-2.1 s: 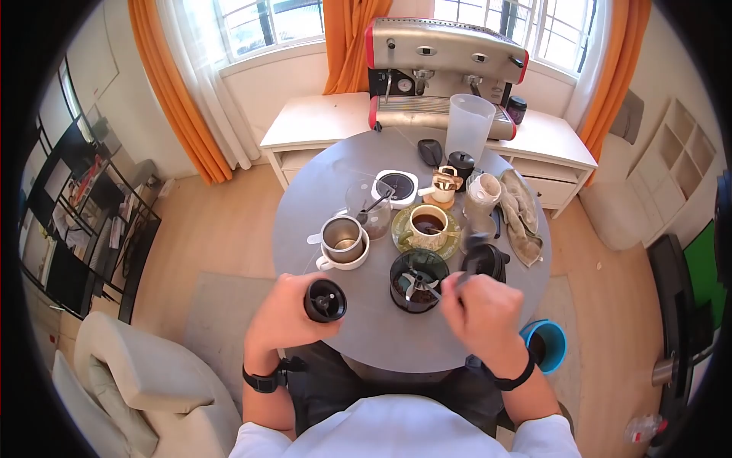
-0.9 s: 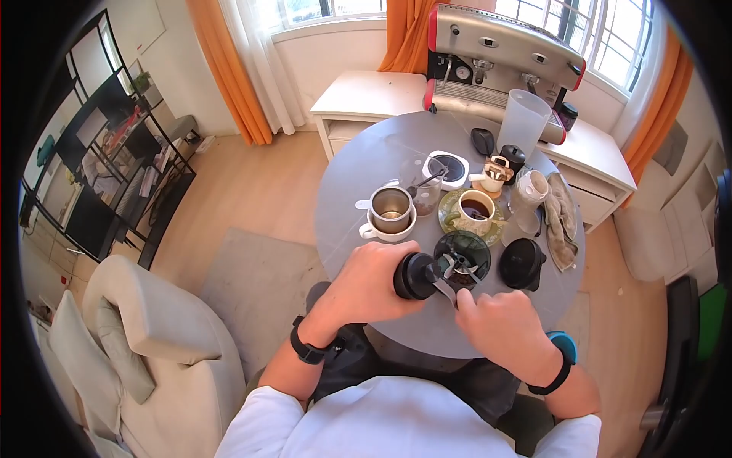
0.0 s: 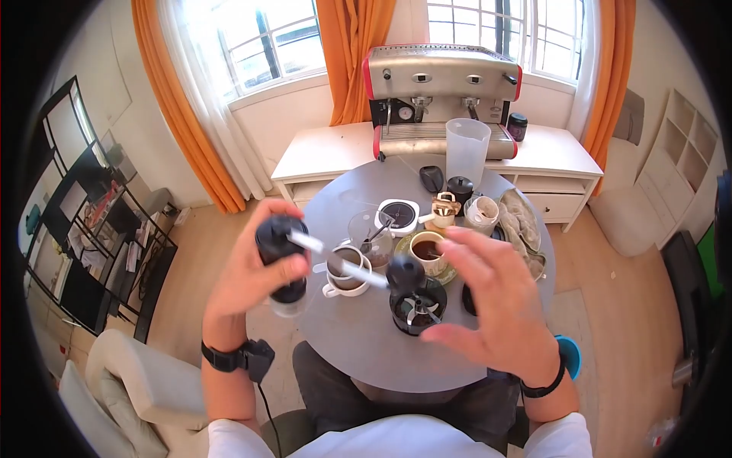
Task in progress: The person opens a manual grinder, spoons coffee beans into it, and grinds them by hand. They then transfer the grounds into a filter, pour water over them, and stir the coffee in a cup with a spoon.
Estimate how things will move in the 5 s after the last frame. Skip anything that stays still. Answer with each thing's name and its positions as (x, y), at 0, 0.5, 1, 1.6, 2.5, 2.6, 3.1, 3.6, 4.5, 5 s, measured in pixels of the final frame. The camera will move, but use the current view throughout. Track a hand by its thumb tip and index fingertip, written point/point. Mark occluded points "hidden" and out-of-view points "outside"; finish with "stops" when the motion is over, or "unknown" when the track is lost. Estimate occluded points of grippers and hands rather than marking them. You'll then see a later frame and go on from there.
black manual coffee grinder body: (285, 261) (376, 154) (398, 167) stops
grinder crank handle with lid and black knob: (343, 263) (393, 123) (411, 141) (417, 144) stops
left hand: (315, 268)/(301, 223) (388, 138)/(366, 132) (405, 157)/(387, 147) (402, 150)/(391, 142) (408, 147)/(397, 137) (421, 154)/(414, 145) (470, 330)/(465, 303) (469, 346)/(465, 324) (450, 329)/(448, 312) (440, 307)/(436, 316)
right hand: (425, 318)/(449, 248) (482, 338)/(478, 338) (478, 337)/(475, 338) (477, 335)/(473, 336) (497, 324)/(493, 326) (500, 299)/(496, 302) (424, 193)/(432, 196) (466, 174)/(457, 179) (439, 176)/(438, 178) (437, 218)/(438, 226)

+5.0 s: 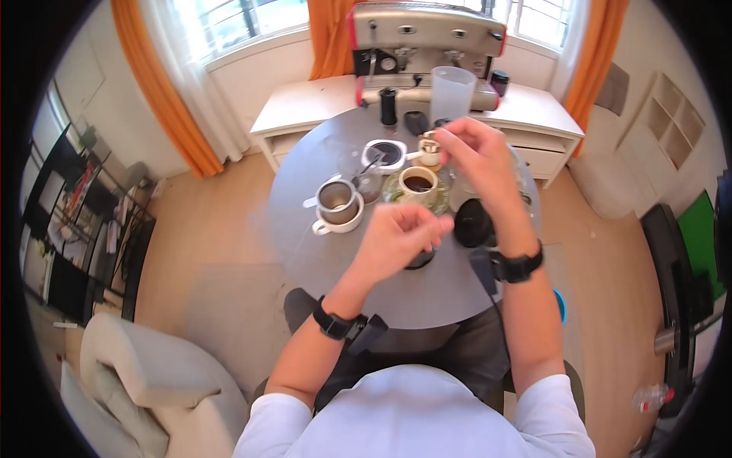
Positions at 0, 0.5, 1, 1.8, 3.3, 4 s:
dark translucent chopper bowl: (420, 259) (420, 259) (420, 259) (420, 259) (420, 259) (403, 228)
small silver spoon: (424, 241) (424, 241) (424, 241) (424, 241) (436, 218) (418, 255)
left hand: (443, 222)/(439, 233) (335, 127)/(351, 155) (391, 146)/(391, 173) (343, 228)/(347, 243) (401, 262)/(386, 204) (398, 271)/(389, 213)
right hand: (438, 132)/(438, 141) (360, 303)/(379, 293) (359, 310)/(389, 306) (445, 259)/(448, 251) (462, 219)/(457, 205) (435, 264)/(434, 252)

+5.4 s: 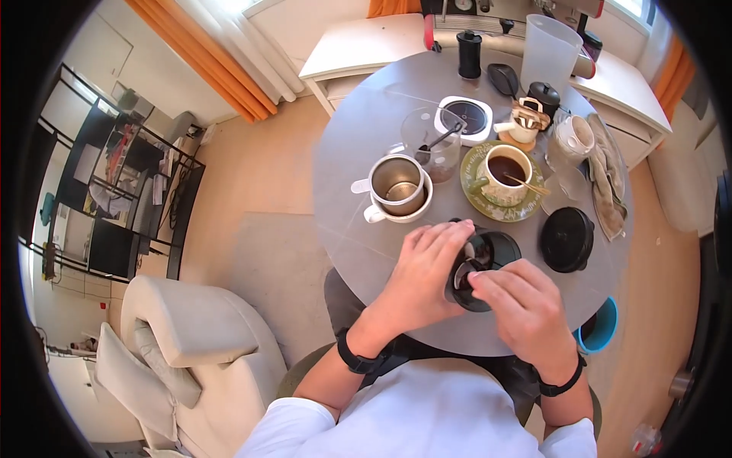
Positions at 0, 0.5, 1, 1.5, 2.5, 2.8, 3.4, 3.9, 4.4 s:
dark translucent chopper bowl: (484, 263) (477, 267) (479, 266) (490, 261) (490, 261) (490, 261) (495, 279) (466, 273) (452, 285)
chopper blade with black shaft: (471, 269) (471, 264) (468, 262) (483, 263) (483, 263) (483, 263) (487, 271) (459, 269) (440, 279)
small silver spoon: hidden hidden (512, 263) (518, 258) (516, 267) (510, 277) (506, 295) (522, 296) (489, 335)
left hand: (465, 294)/(472, 224) (466, 299)/(465, 225) (467, 297)/(467, 221) (457, 301)/(455, 226) (388, 249)/(374, 228) (461, 306)/(454, 243) (491, 306)/(483, 238) (469, 307)/(442, 233) (463, 308)/(413, 251)
right hand: (483, 301)/(479, 280) (491, 331)/(487, 314) (536, 290)/(537, 274) (542, 277)/(543, 268) (535, 279)/(539, 272) (529, 280)/(533, 274) (519, 312)/(526, 304) (547, 335)/(555, 323) (522, 365)/(529, 360)

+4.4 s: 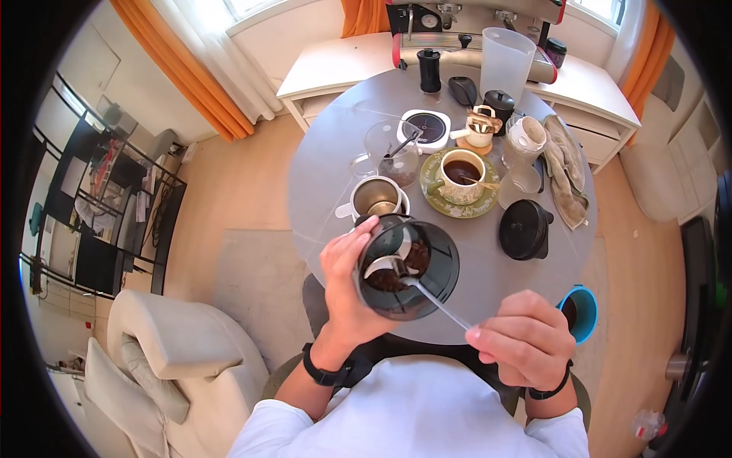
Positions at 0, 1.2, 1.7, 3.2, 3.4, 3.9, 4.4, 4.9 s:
dark translucent chopper bowl: (406, 267) (339, 185) (348, 181) (358, 179) (343, 184) (307, 204) (323, 204) (366, 180)
chopper blade with black shaft: (396, 263) (339, 183) hidden (362, 186) (340, 186) (310, 208) (319, 201) (380, 218)
small silver spoon: (437, 302) (389, 187) (398, 188) (395, 199) (385, 200) (357, 222) (352, 215) (412, 203)
left hand: (421, 290)/(366, 234) (337, 217)/(329, 148) (333, 208)/(356, 151) (346, 209)/(355, 144) (346, 217)/(317, 154) (335, 233)/(259, 185) (344, 232)/(272, 179) (365, 198)/(395, 161)
right hand: (474, 331)/(474, 320) (422, 196)/(413, 186) (429, 196)/(417, 188) (421, 204)/(413, 195) (421, 209)/(414, 199) (413, 233)/(402, 222) (412, 245)/(397, 229) (436, 210)/(427, 200)

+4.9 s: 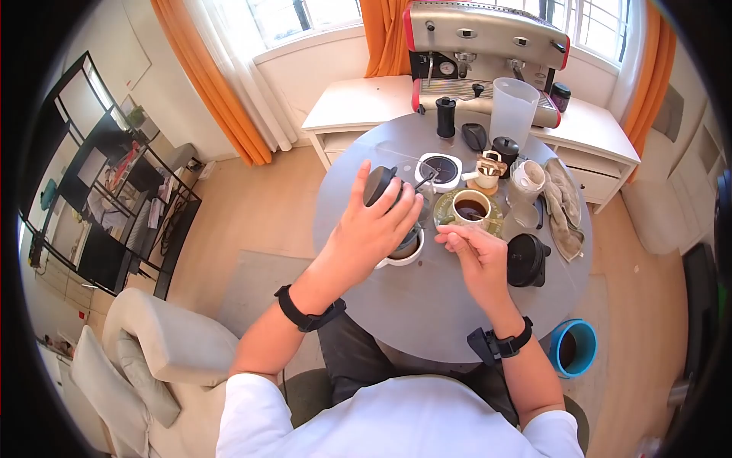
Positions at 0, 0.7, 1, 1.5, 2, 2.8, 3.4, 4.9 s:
dark translucent chopper bowl: (391, 210) (371, 212) (359, 272) (393, 299) (404, 308) (436, 312) (440, 312) (459, 310)
chopper blade with black shaft: (401, 241) (466, 264) (466, 264) (465, 266) (461, 278) (434, 314) (434, 313) (457, 312)
small silver spoon: (429, 230) (473, 205) (489, 242) (505, 289) hidden hidden hidden (470, 306)
metal mesh filter with tab: (405, 242) (405, 242) (405, 242) (405, 242) (405, 242) (405, 242) (405, 242) (398, 228)
left hand: (390, 224)/(417, 195) (367, 245)/(359, 184) (378, 303)/(330, 247) (399, 331)/(371, 274) (402, 338)/(384, 276) (427, 342)/(420, 277) (432, 340)/(421, 278) (381, 266)/(373, 260)
right hand: (448, 236)/(442, 229) (504, 209)/(490, 205) (537, 244)/(525, 260) (456, 288)/(450, 267) (483, 293)/(480, 273) (442, 319)/(442, 306) (444, 323)/(445, 308) (473, 272)/(478, 263)

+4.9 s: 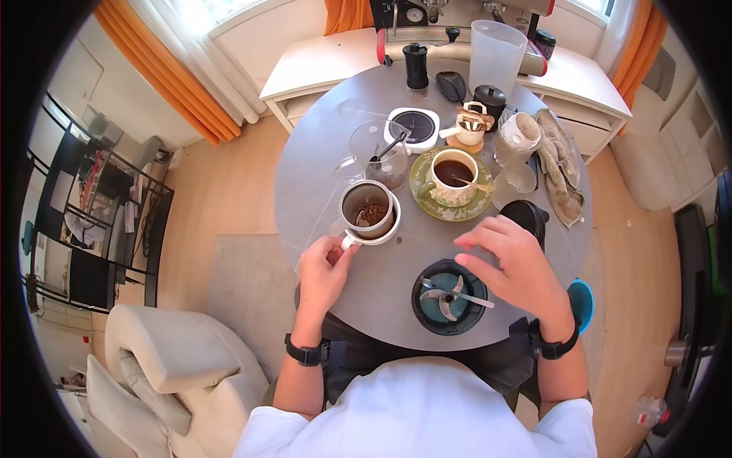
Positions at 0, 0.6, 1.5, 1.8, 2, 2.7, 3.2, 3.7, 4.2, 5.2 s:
dark translucent chopper bowl: (450, 298) (450, 298) (450, 298) (450, 298) (450, 298) (450, 298) (450, 298) (450, 298) (450, 298) (425, 293)
chopper blade with black shaft: (447, 298) (447, 298) (447, 298) (447, 298) (447, 298) (447, 298) (447, 298) (447, 298) (447, 298) (420, 291)
small silver spoon: (460, 294) (460, 294) (460, 294) (460, 294) (460, 294) (460, 294) (460, 294) (460, 294) (460, 294) (445, 298)
white cup with handle: (372, 226) (346, 248) (344, 249) (341, 250) (342, 251) (340, 253) (337, 259) (348, 254) (378, 222) (381, 225)
metal mesh filter with tab: (367, 207) (337, 234) (334, 235) (330, 237) (332, 238) (329, 241) (326, 245) (338, 240) (373, 206) (378, 203)
left hand: (354, 250)/(345, 243) (326, 267)/(319, 267) (328, 271)/(317, 275) (326, 272)/(315, 276) (327, 273)/(315, 277) (325, 274)/(315, 276) (322, 279)/(312, 279) (335, 273)/(324, 274) (359, 245)/(346, 245) (424, 322)/(405, 258)
right hand: (464, 260)/(468, 248) (403, 240)/(399, 232) (393, 198)/(389, 194) (388, 211)/(388, 211) (386, 214)/(386, 214) (367, 200)/(363, 197) (381, 211)/(381, 213) (348, 220)/(341, 211) (513, 282)/(513, 266) (453, 316)/(456, 305)

